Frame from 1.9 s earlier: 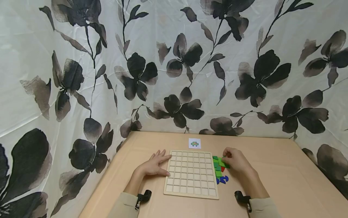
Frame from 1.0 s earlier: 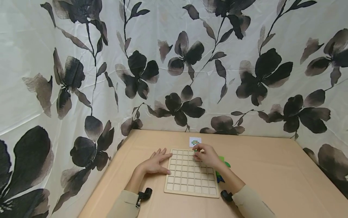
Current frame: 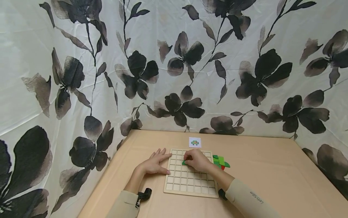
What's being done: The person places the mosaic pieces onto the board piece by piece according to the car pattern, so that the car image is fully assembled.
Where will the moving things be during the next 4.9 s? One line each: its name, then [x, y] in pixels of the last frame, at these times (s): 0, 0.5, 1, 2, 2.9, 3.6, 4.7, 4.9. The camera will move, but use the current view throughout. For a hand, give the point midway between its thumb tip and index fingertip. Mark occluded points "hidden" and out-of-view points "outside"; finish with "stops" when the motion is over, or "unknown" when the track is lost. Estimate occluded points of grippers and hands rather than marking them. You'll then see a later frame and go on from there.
light green square tile: [221, 159] [221, 159] [221, 159] [221, 159] [221, 158] [221, 148] [192, 162] [191, 163]
right hand: [183, 163] [184, 162] [204, 149] [220, 159] [220, 159] [220, 148] [190, 164] [189, 165]

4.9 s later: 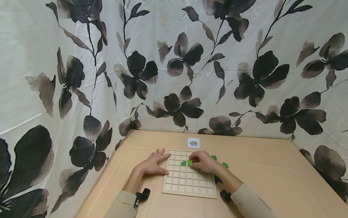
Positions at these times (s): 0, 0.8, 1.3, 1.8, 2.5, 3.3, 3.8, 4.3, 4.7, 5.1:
dark green quarter-circle tile: [214, 157] [214, 157] [214, 157] [214, 157] [214, 157] [214, 156] [215, 157] [214, 151] [205, 153] [198, 157]
right hand: [188, 165] [189, 163] [208, 153] [215, 152] [213, 156] [213, 157] [213, 158] [212, 152] [202, 155] [195, 158]

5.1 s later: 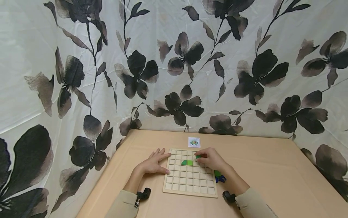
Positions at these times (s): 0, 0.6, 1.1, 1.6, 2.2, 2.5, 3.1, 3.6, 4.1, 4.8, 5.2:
dark green quarter-circle tile: [198, 157] [196, 160] [196, 163] stops
dark green quarter-circle tile: [216, 164] [216, 164] [216, 164] [216, 164] [216, 164] [216, 164] [216, 163] [216, 163] [216, 163] [209, 158] [199, 159]
right hand: [195, 158] [194, 160] [195, 164] [194, 165] [205, 157] [211, 159] [213, 164] [213, 165] [213, 165] [207, 160] [194, 161]

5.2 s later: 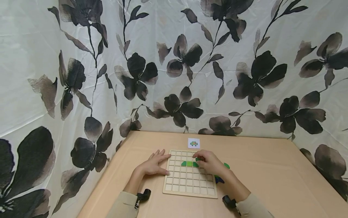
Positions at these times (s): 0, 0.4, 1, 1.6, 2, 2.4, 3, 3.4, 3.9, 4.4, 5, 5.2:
dark green quarter-circle tile: [198, 159] [187, 163] [181, 166] [179, 168] stops
right hand: [194, 161] [185, 164] [180, 166] [177, 167] [177, 169] [176, 169] [176, 170] [186, 159] [205, 153] [216, 159] [221, 166] [221, 167]

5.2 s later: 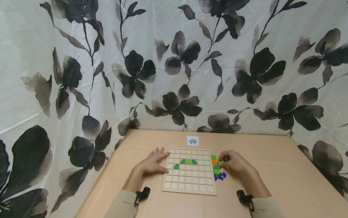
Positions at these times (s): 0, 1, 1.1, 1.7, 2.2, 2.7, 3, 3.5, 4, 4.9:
light green square tile: [221, 163] [219, 159] [218, 158] [202, 160] [189, 164] [184, 166] stops
right hand: [220, 164] [219, 159] [217, 157] [201, 159] [187, 164] [182, 167] [181, 167] [180, 168] [182, 166] [210, 156]

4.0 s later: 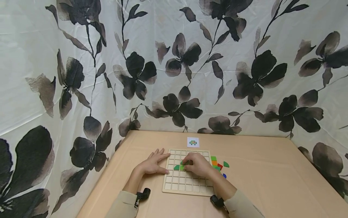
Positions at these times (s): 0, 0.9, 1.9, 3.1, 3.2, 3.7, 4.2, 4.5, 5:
right hand: [182, 167] [210, 157] [213, 165] [214, 162] stops

